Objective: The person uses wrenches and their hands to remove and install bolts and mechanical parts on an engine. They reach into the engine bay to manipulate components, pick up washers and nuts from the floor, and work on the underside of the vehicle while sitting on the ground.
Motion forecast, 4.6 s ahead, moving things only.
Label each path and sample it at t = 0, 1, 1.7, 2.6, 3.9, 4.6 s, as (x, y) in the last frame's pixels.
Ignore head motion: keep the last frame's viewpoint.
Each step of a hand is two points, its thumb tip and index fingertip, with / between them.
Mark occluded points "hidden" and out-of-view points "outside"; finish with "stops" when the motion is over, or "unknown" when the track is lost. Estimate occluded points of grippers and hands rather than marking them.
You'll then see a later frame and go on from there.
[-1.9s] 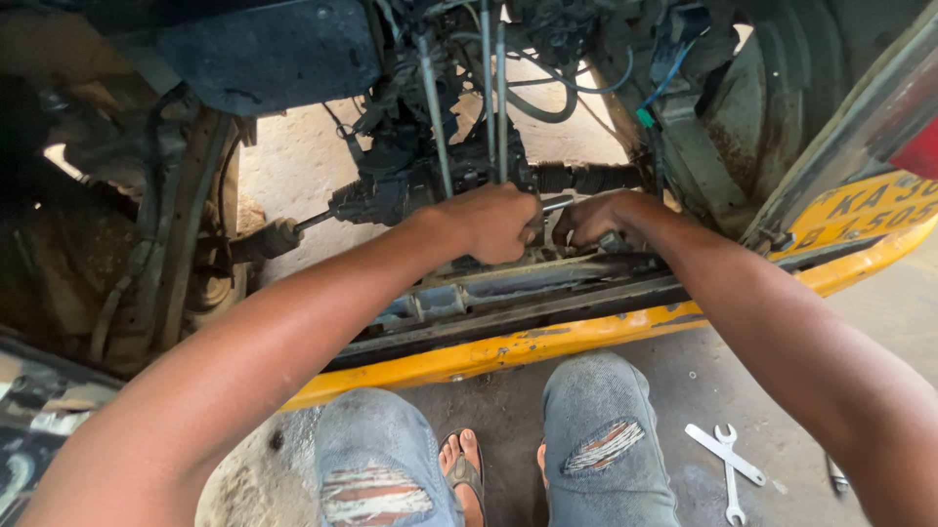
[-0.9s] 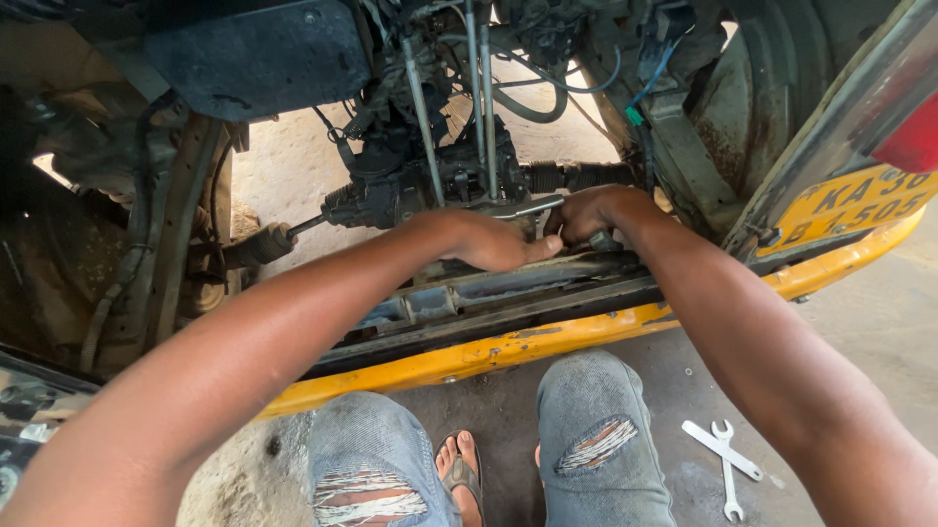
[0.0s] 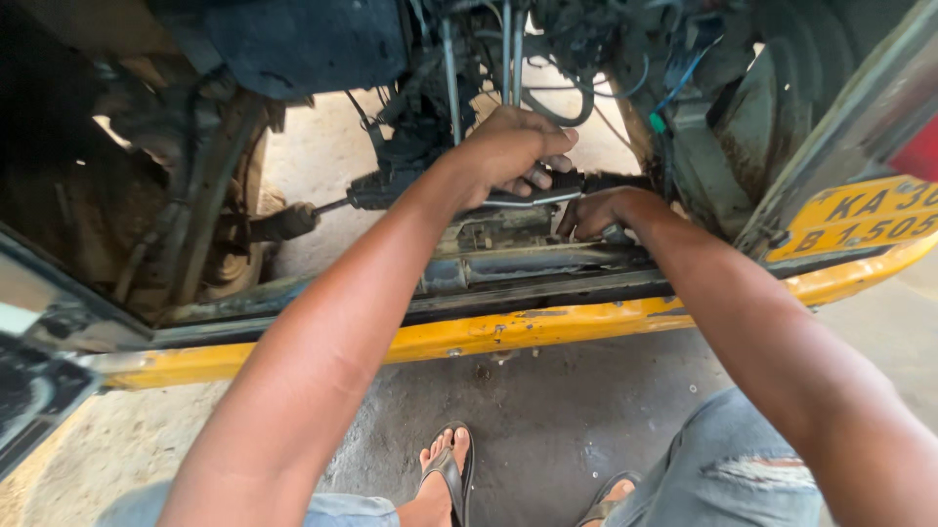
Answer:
left hand: (576, 133)/(565, 147) (492, 135)/(520, 157) (378, 414)/(398, 378) (430, 356)/(455, 296) (428, 342)/(469, 292) (428, 344)/(473, 289)
right hand: (583, 240)/(562, 240) (595, 219)/(575, 218) (593, 206)/(588, 204) (584, 202)/(574, 204) (595, 216)/(604, 210) (609, 198)/(622, 205)

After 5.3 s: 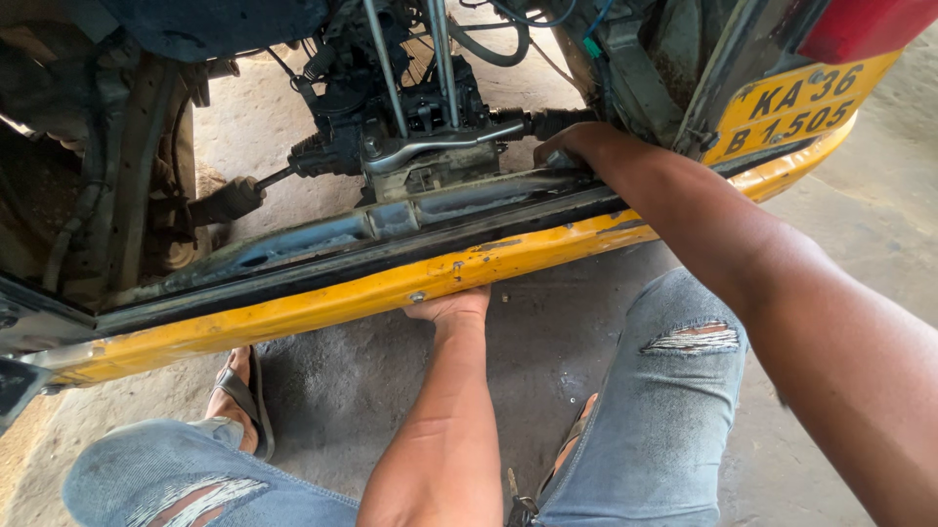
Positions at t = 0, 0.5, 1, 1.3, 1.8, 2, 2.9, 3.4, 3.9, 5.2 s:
right hand: (538, 163)/(548, 166) (529, 167)/(538, 168) (531, 166)/(544, 165) (532, 171)/(547, 169) (539, 178)/(546, 175) (532, 180)/(533, 176) (524, 180)/(524, 180) (526, 184)/(518, 189) (534, 176)/(536, 172) (530, 180)/(525, 188)

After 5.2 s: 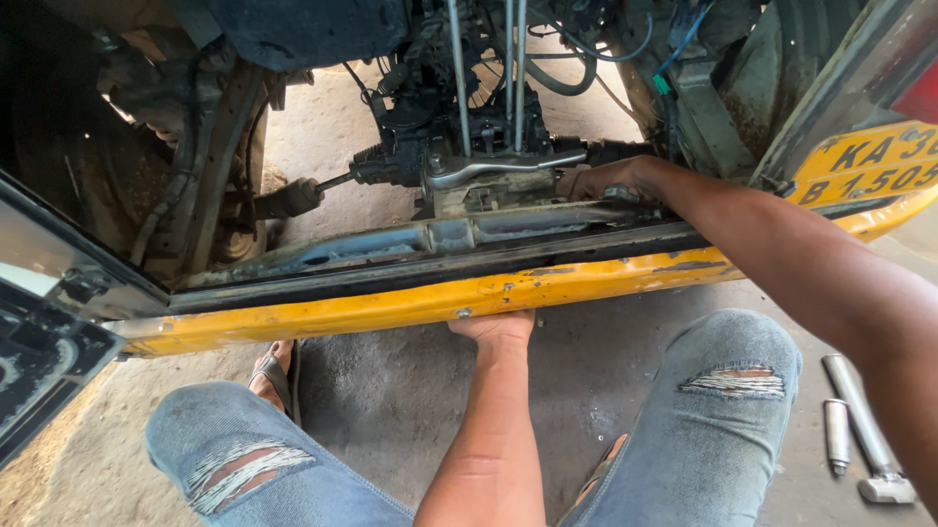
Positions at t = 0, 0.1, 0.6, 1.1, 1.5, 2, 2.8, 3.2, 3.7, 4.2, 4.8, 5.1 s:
chrome ratchet wrench: (506, 167) (506, 167) (506, 167) (506, 167) (541, 127) (574, 91) (637, 21) (631, 72) (624, 109) (611, 121) (607, 142) (589, 165)
left hand: (435, 286)/(468, 244) (435, 288)/(468, 244) (452, 299)/(480, 263) (556, 197)/(573, 178) (554, 182)/(566, 170) (544, 182)/(548, 181) (625, 100)/(612, 53) (575, 207)/(581, 201) (570, 225)/(581, 228) (569, 226)/(581, 227) (575, 227)/(589, 225) (575, 227)/(588, 229)
right hand: (578, 205)/(572, 212) (584, 204)/(560, 200) (587, 212)/(560, 205) (580, 213)/(561, 209) (582, 218)/(565, 212) (557, 179)/(551, 171) (618, 36)/(606, 73) (614, 88)/(611, 123) (608, 117)/(625, 132) (596, 152)/(601, 171) (601, 179)/(603, 194) (586, 197)/(592, 199)

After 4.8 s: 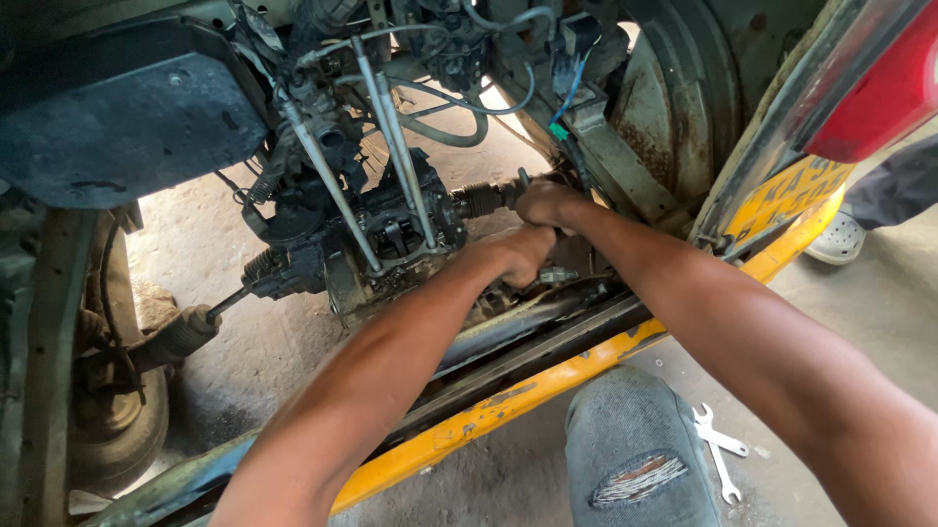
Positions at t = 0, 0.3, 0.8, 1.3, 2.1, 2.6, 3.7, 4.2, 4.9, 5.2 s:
chrome ratchet wrench: (529, 203) (512, 206) (511, 205) hidden hidden hidden (595, 243) (582, 231) (523, 203) (501, 218)
left hand: (515, 273)/(528, 264) (516, 275)/(529, 270) (525, 269)/(542, 258) (518, 277)/(543, 263) (555, 270)/(554, 256) (588, 243)/(570, 228) (513, 270)/(536, 263) (515, 265)/(535, 259) (512, 268)/(526, 262) (520, 271)/(533, 266)
right hand: (527, 208)/(533, 221) (514, 218)/(520, 217) (489, 189)/(493, 201) (496, 160)/(497, 179) (506, 159)/(512, 171) (527, 120)/(519, 136) (558, 249)/(592, 244) (578, 237)/(583, 239) (517, 163)/(521, 163) (497, 229)/(500, 223)

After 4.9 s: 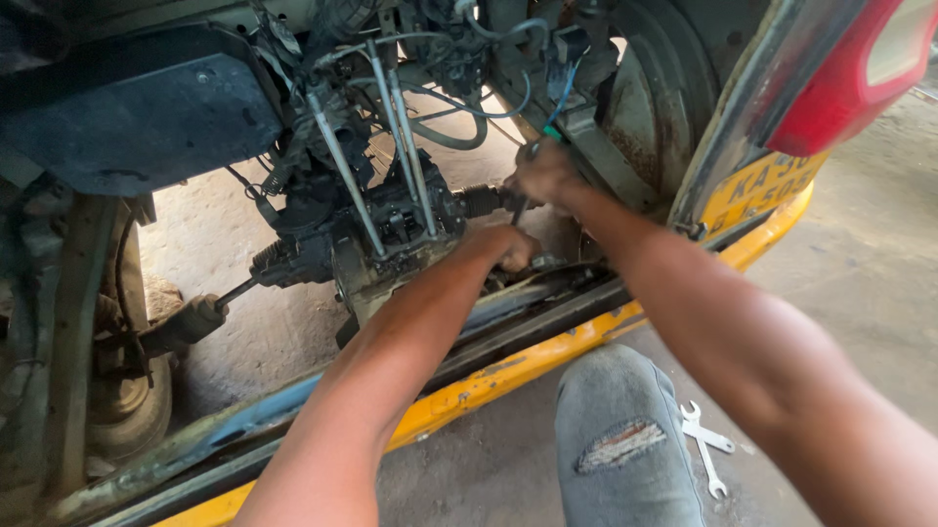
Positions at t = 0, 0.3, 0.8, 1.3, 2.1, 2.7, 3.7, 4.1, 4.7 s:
chrome ratchet wrench: (522, 202) (502, 217) (509, 214) stops
left hand: (511, 269)/(524, 264) (518, 271)/(531, 267) (521, 281)/(531, 277) (523, 284)/(530, 280) (523, 290)/(525, 285) (523, 287)/(523, 282) (529, 282)/(528, 278) stops
right hand: (517, 166)/(521, 165) (498, 228)/(501, 222) (498, 215)/(499, 202) (498, 218)/(508, 207) (496, 220)/(498, 203) (499, 219)/(504, 212) (502, 219)/(508, 215) (501, 215)/(500, 210) (498, 211)/(500, 205)

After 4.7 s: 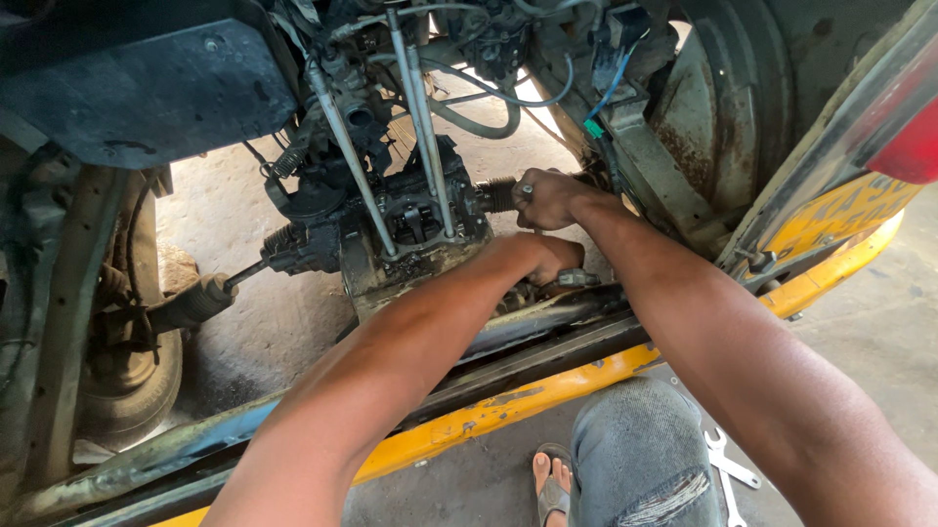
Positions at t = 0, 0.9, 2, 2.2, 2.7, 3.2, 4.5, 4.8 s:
left hand: (550, 284)/(550, 280) (556, 283)/(557, 279) (560, 284)/(562, 281) (567, 284)/(569, 281) (555, 285)/(561, 281) (553, 280)/(556, 277) (559, 282)/(564, 278) (558, 283)/(565, 278)
right hand: (522, 208)/(524, 201) (520, 210)/(520, 201) (529, 217)/(525, 207) (522, 213)/(523, 202) (525, 214)/(523, 209) (527, 217)/(524, 202) (529, 224)/(527, 202) (531, 226)/(525, 206)

